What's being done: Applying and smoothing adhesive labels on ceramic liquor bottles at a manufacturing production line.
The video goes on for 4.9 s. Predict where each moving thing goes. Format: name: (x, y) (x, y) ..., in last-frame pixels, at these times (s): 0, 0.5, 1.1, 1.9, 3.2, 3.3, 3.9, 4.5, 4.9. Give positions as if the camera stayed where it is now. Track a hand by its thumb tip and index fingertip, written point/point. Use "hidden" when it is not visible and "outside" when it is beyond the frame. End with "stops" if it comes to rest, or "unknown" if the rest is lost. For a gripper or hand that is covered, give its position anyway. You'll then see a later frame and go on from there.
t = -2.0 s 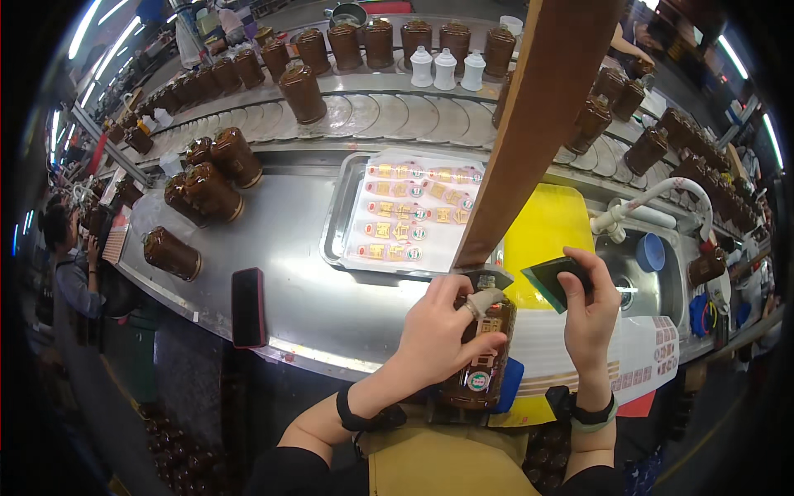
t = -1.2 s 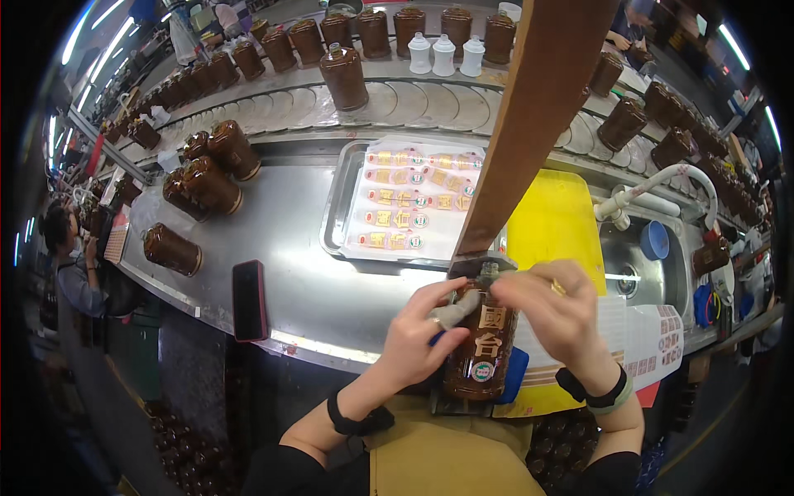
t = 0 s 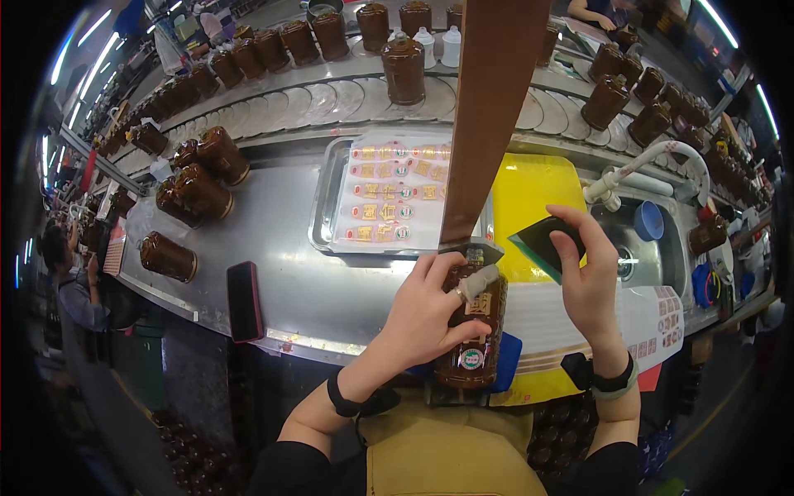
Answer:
black and green squeegee: (545, 244) (488, 273) (474, 398) (551, 345) (620, 271) (625, 263) (628, 286) (608, 302) (589, 317)
gold label strip: (546, 353) (546, 353) (546, 353) (546, 353) (546, 353) (546, 353) (546, 353) (546, 353) (580, 362)
left hand: (491, 332)/(487, 275) (443, 316)/(447, 281) (417, 362)/(426, 284) (456, 382)/(427, 321) (429, 364)/(419, 316) (427, 365)/(418, 317) (400, 349)/(398, 306) (417, 354)/(412, 308) (419, 356)/(414, 309)
right hand: (555, 234)/(555, 211) (499, 272)/(492, 248) (505, 393)/(496, 385) (532, 346)/(551, 337) (604, 271)/(604, 266) (609, 259)/(606, 254) (616, 264)/(604, 254) (529, 401)/(523, 365) (522, 375)/(526, 338)

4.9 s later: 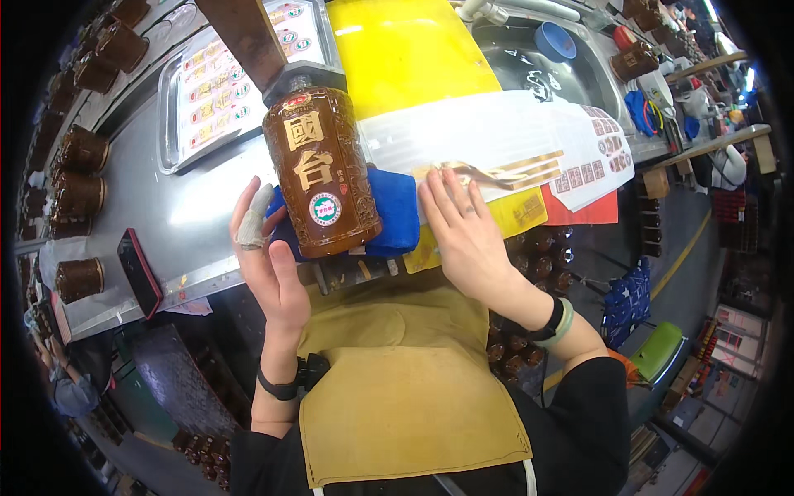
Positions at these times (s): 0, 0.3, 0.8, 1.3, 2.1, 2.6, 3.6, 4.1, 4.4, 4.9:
black and green squeegee: (505, 142) (489, 158) (507, 129) (419, 300) (437, 223) (437, 230) (443, 235) (427, 254) (433, 225) (443, 221)
gold label strip: (486, 169) (450, 154) (461, 119) (351, 275) (363, 242) (361, 245) (363, 246) (353, 249) (362, 245) (366, 245)
left hand: (273, 241)/(259, 188) (261, 244)/(250, 190) (232, 254)/(228, 193) (363, 294)/(336, 217) (319, 257)/(306, 227) (314, 255)/(296, 224) stops
right hand: (445, 232)/(430, 185) (480, 157)/(471, 141) (486, 130)/(492, 125) (393, 270)/(387, 259) (391, 229)/(409, 222) (391, 232)/(406, 228) (394, 234)/(392, 200) (383, 272)/(356, 237) (384, 229)/(404, 209) (394, 237)/(415, 226)

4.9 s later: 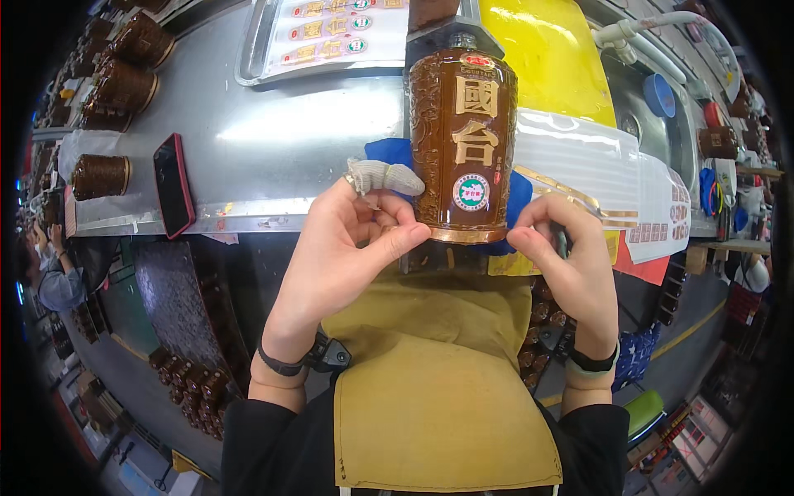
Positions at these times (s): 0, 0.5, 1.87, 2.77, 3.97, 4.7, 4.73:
black and green squeegee: (558, 241) (559, 245) (551, 242) hidden (498, 279) (531, 233) (531, 231)

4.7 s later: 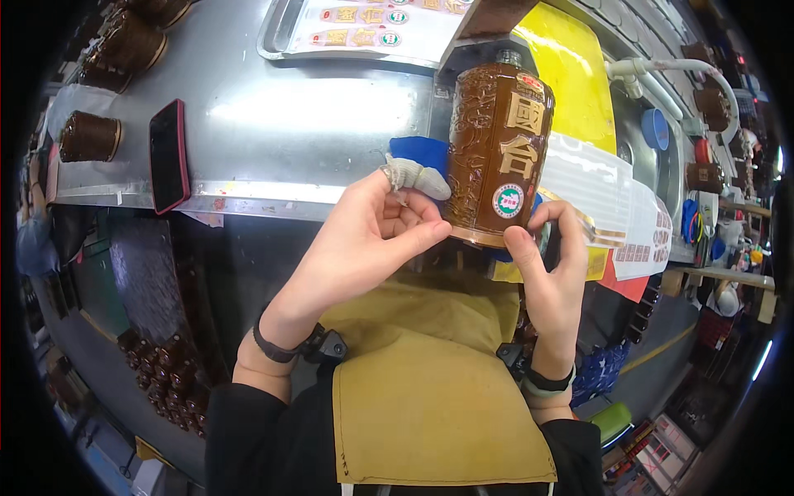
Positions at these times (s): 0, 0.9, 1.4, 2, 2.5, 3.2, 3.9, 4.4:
black and green squeegee: (546, 242) (551, 241) (552, 241) (552, 242) (552, 241) (549, 240) (584, 257) (554, 254)
gold label strip: (478, 237) (477, 234) (479, 235) (480, 235) (497, 238) (486, 236) (476, 236) (493, 237)
left hand: (444, 228)/(439, 193) (436, 218)/(435, 196) (435, 217)/(435, 196) (435, 214)/(434, 192) (461, 275)/(460, 227) (450, 256)/(443, 216) (473, 252)/(486, 222) (461, 236)/(469, 218)
right hand: (506, 227)/(533, 229) (512, 229)/(537, 230) (512, 228)/(537, 229) (512, 229)/(538, 229) (515, 229)/(538, 229) (512, 227)/(538, 227) (559, 231)/(563, 241) (518, 250)/(538, 228)

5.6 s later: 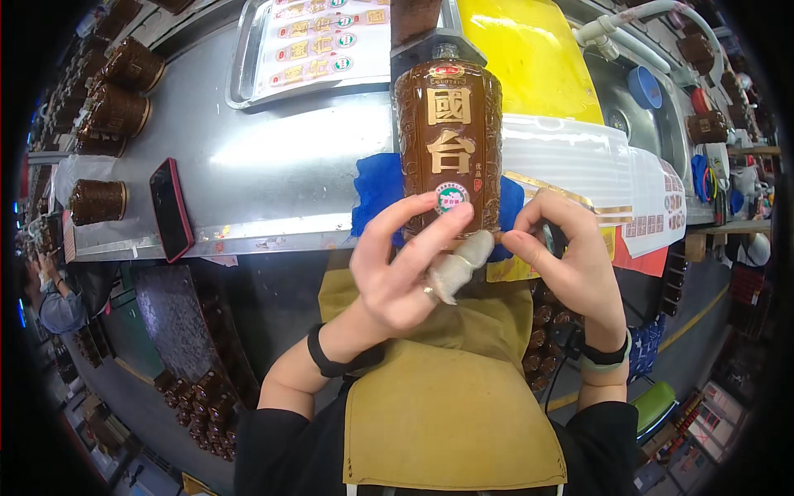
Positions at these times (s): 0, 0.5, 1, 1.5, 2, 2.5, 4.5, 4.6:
gold label strip: (489, 237) (470, 246) (476, 246) (482, 244) (456, 245) (484, 244) (467, 245) (464, 245)
left hand: (458, 252)/(463, 240) (413, 240)/(417, 232) (439, 250)/(443, 242) (436, 246)/(440, 234) (425, 237)/(412, 218) (439, 243)/(452, 241) (435, 237)/(435, 226) (430, 238)/(425, 220)
right hand: (508, 241)/(525, 236) (510, 246)/(523, 239) (503, 246)/(516, 239) (507, 241)/(521, 237) (494, 245)/(509, 240) (505, 240)/(520, 237) (510, 237)/(522, 239) (513, 233)/(525, 233)

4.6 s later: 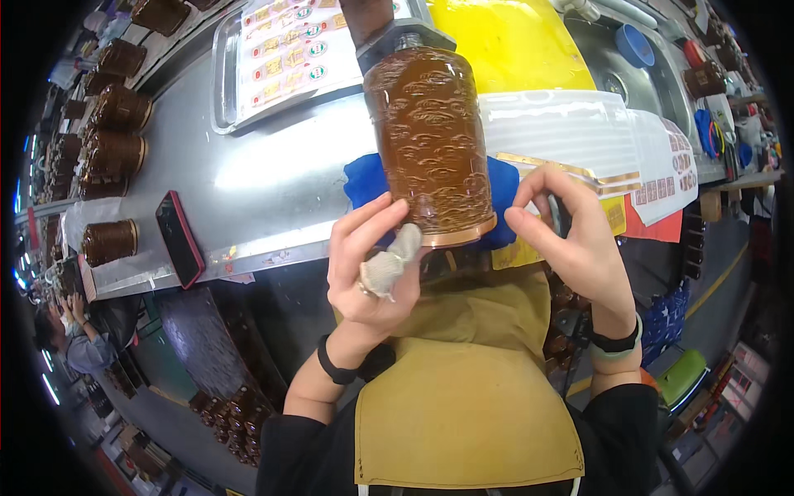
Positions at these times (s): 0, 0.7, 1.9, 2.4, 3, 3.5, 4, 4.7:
black and green squeegee: (555, 216) (520, 222) (538, 205) (497, 256) (509, 253) (501, 255) stops
gold label strip: (460, 236) (447, 238) (439, 237) (440, 235) (459, 228) (454, 230) (438, 233) (436, 233)
left hand: (426, 232)/(416, 216) (414, 237)/(397, 210) (449, 237)/(441, 205) (427, 219)/(411, 194) (442, 230)/(431, 211) (432, 219)/(425, 210) (425, 224)/(401, 213) (416, 227)/(394, 208)
right hand: (509, 218)/(522, 215) (468, 222)/(489, 216) (553, 189)/(543, 165) (495, 221)/(499, 212) (505, 216)/(509, 211) (501, 219)/(506, 212) (503, 219)/(508, 212) (498, 224)/(506, 215)

